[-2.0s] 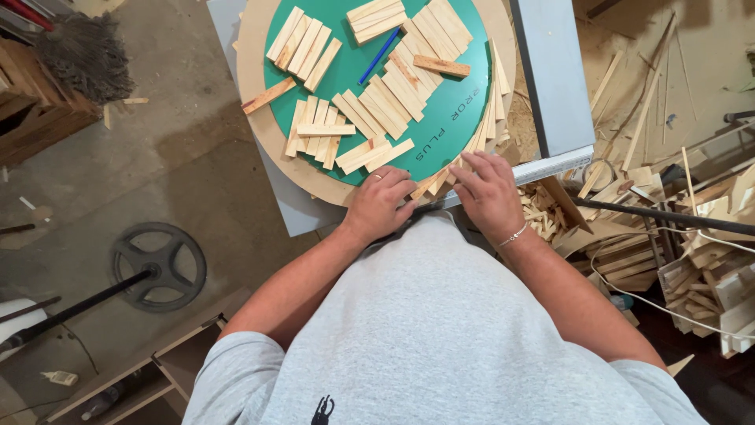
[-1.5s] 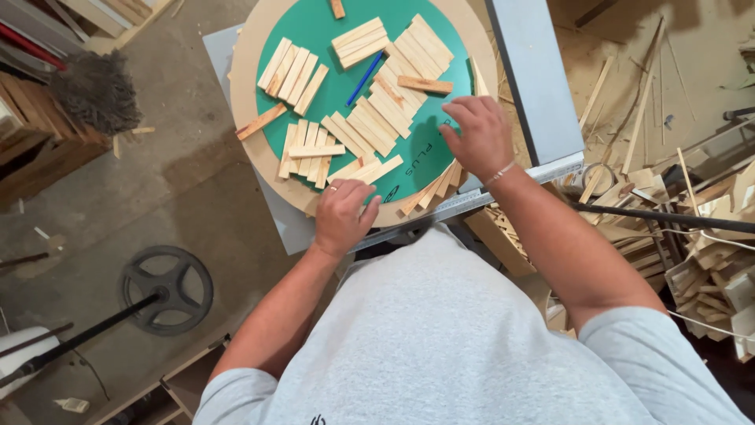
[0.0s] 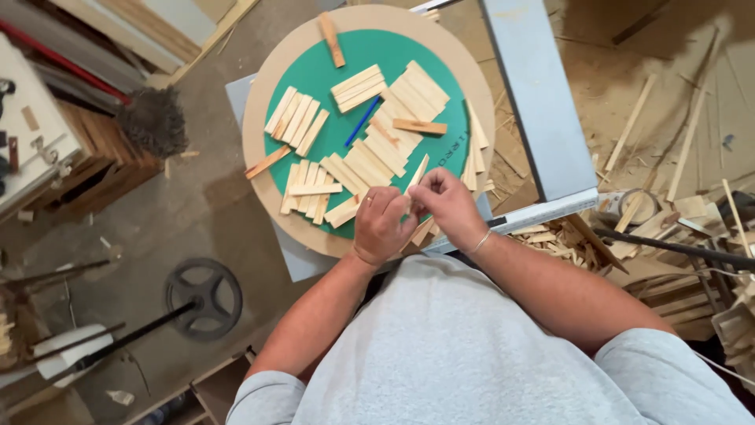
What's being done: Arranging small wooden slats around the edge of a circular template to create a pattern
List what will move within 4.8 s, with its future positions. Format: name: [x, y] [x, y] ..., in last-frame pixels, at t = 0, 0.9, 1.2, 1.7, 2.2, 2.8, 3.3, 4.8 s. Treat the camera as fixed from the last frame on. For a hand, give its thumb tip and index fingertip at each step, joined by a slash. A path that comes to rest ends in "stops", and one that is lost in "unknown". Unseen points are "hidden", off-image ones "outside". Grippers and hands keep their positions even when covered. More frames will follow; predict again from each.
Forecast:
pale wooden slat: [418, 175] [479, 114] [476, 113] [473, 107] stops
reddish-brown wooden slat: [420, 126] [420, 126] [420, 126] [420, 126] [420, 126] [420, 126] [420, 126] [476, 86]
left hand: [409, 205]/[408, 201] [469, 178]/[458, 152] [469, 180]/[458, 153] [469, 182]/[458, 154] [468, 182]/[458, 155] stops
right hand: [407, 188]/[418, 191] [489, 110]/[484, 107] [488, 126]/[486, 118] [483, 113]/[478, 108] [481, 114]/[477, 109] [483, 110]/[478, 106] [526, 73]/[516, 60] [491, 99]/[487, 88]

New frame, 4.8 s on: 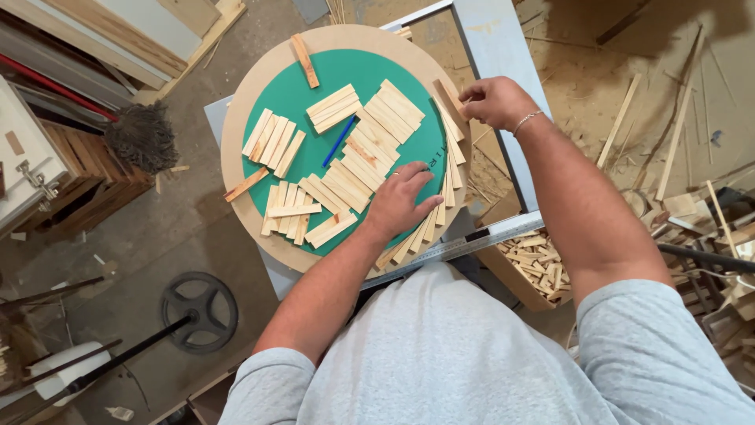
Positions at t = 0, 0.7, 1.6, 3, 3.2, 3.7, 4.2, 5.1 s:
reddish-brown wooden slat: [449, 100] [442, 101] [443, 101] [440, 107] stops
left hand: [441, 199]/[431, 175] [441, 199]/[431, 176] [441, 198]/[431, 176] [432, 186]/[431, 176] stops
right hand: [465, 113]/[461, 102] [456, 105]/[445, 103] [464, 97]/[443, 102] [459, 111]/[453, 105] [466, 109]/[455, 106] [474, 106]/[462, 103] [462, 115]/[456, 110] [460, 111]/[454, 105]

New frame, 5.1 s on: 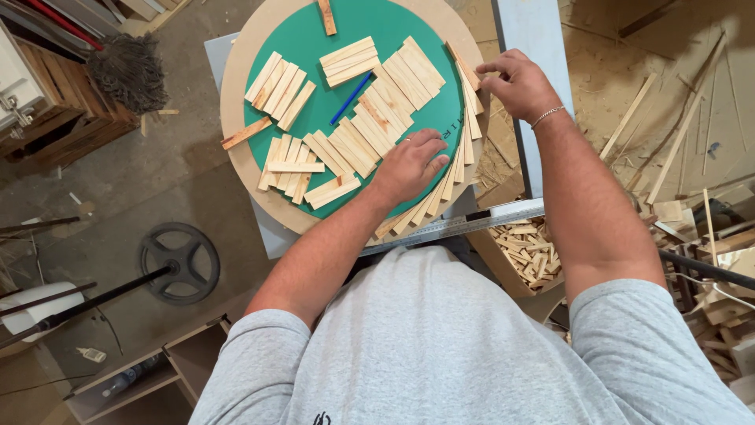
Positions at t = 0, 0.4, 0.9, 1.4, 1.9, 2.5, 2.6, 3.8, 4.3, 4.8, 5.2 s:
round green mirror on wooden backing: [353, 111] [353, 111] [353, 111] [353, 111] [353, 111] [353, 111] [353, 111] [364, 101] [373, 88] [369, 91] [361, 97]
reddish-brown wooden slat: [464, 67] [457, 82] stops
left hand: [446, 156]/[445, 147] [432, 144]/[441, 134] [367, 237]/[371, 225] [371, 236]/[373, 226] [369, 234]/[372, 228] [367, 238]/[363, 234] [365, 239]/[360, 235] [257, 183]/[262, 177] [243, 143]/[245, 132] [275, 197]/[278, 191] [246, 157]/[250, 151]
right hand: [484, 79]/[478, 73] [506, 73]/[490, 62] [481, 201]/[479, 195] [402, 256]/[396, 247] [401, 254]/[395, 242] [436, 213]/[440, 219] [460, 185]/[462, 190] [499, 81]/[500, 84] [495, 121]/[494, 122] [493, 53]/[494, 58] [493, 114]/[494, 120]

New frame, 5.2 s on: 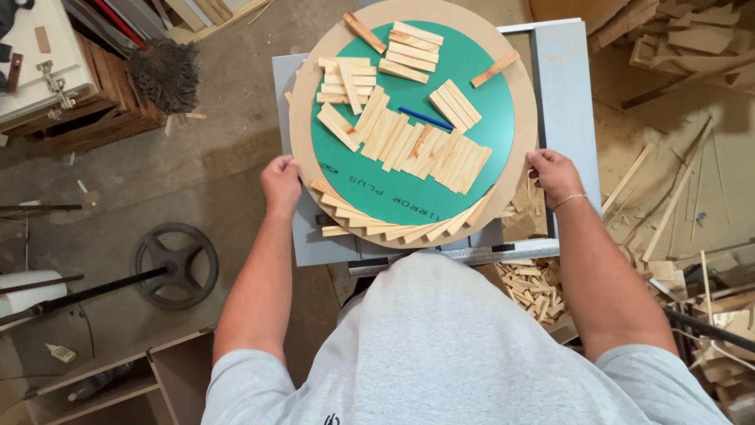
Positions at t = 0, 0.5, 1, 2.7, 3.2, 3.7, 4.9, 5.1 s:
pale wooden slat: [477, 171] [477, 171] [477, 171] [415, 214] [438, 213] [451, 215] [440, 238] [430, 236]
right hand: [529, 154]/[528, 160] [527, 154]/[529, 155] [515, 181]/[514, 187] [441, 202]/[448, 200] [462, 206]/[470, 199] [466, 216]/[474, 212] [438, 243]/[438, 248] [427, 240]/[426, 248]

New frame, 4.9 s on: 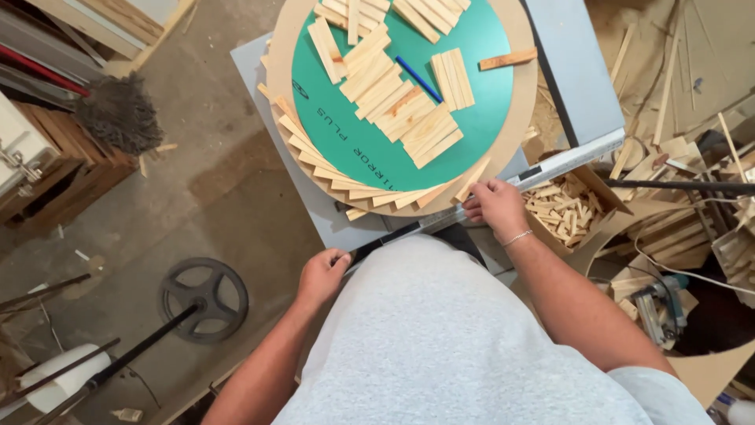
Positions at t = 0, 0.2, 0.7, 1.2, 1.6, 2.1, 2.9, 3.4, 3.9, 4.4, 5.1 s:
pale wooden slat: [473, 181] [463, 182] stops
pale wooden slat: [439, 149] [439, 149] [439, 149] [433, 150] [441, 148] [491, 163] [480, 171] [490, 170] [487, 175] [480, 170] [480, 168]
left hand: [349, 258]/[350, 258] [348, 256]/[350, 257] [343, 260]/[345, 259] [338, 254]/[340, 253] [338, 261]/[339, 260] [337, 259]/[339, 260] [336, 262]/[338, 261] [335, 257]/[337, 257] stops
right hand: [472, 187]/[472, 192] [460, 187]/[460, 196] [458, 186]/[457, 195] [458, 147]/[453, 136] [468, 139]/[469, 139] [492, 177]/[502, 169] [476, 182]/[488, 181] [476, 188]/[488, 185] [483, 185]/[490, 183] [476, 176]/[482, 177] [478, 177]/[484, 175]

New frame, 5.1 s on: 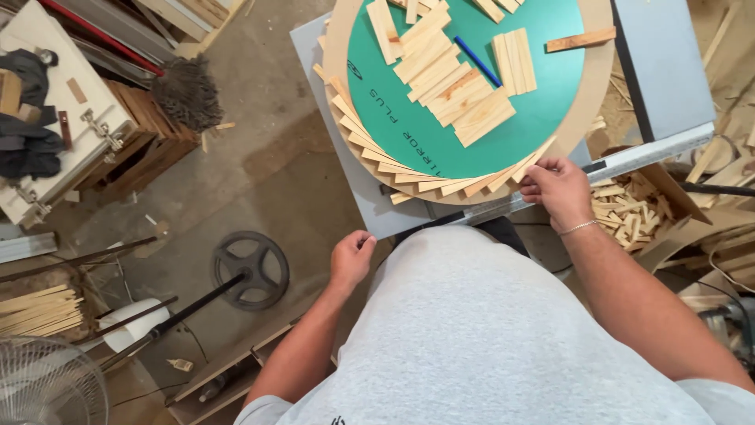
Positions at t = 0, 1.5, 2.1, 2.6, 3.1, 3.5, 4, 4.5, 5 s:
left hand: [372, 239]/[373, 238] [383, 230]/[374, 212] [382, 226]/[374, 210] [389, 206]/[390, 206] [357, 170]/[360, 167] [359, 163]/[364, 161] [360, 162]/[347, 147] [358, 165]/[349, 146] [359, 168]/[357, 160]

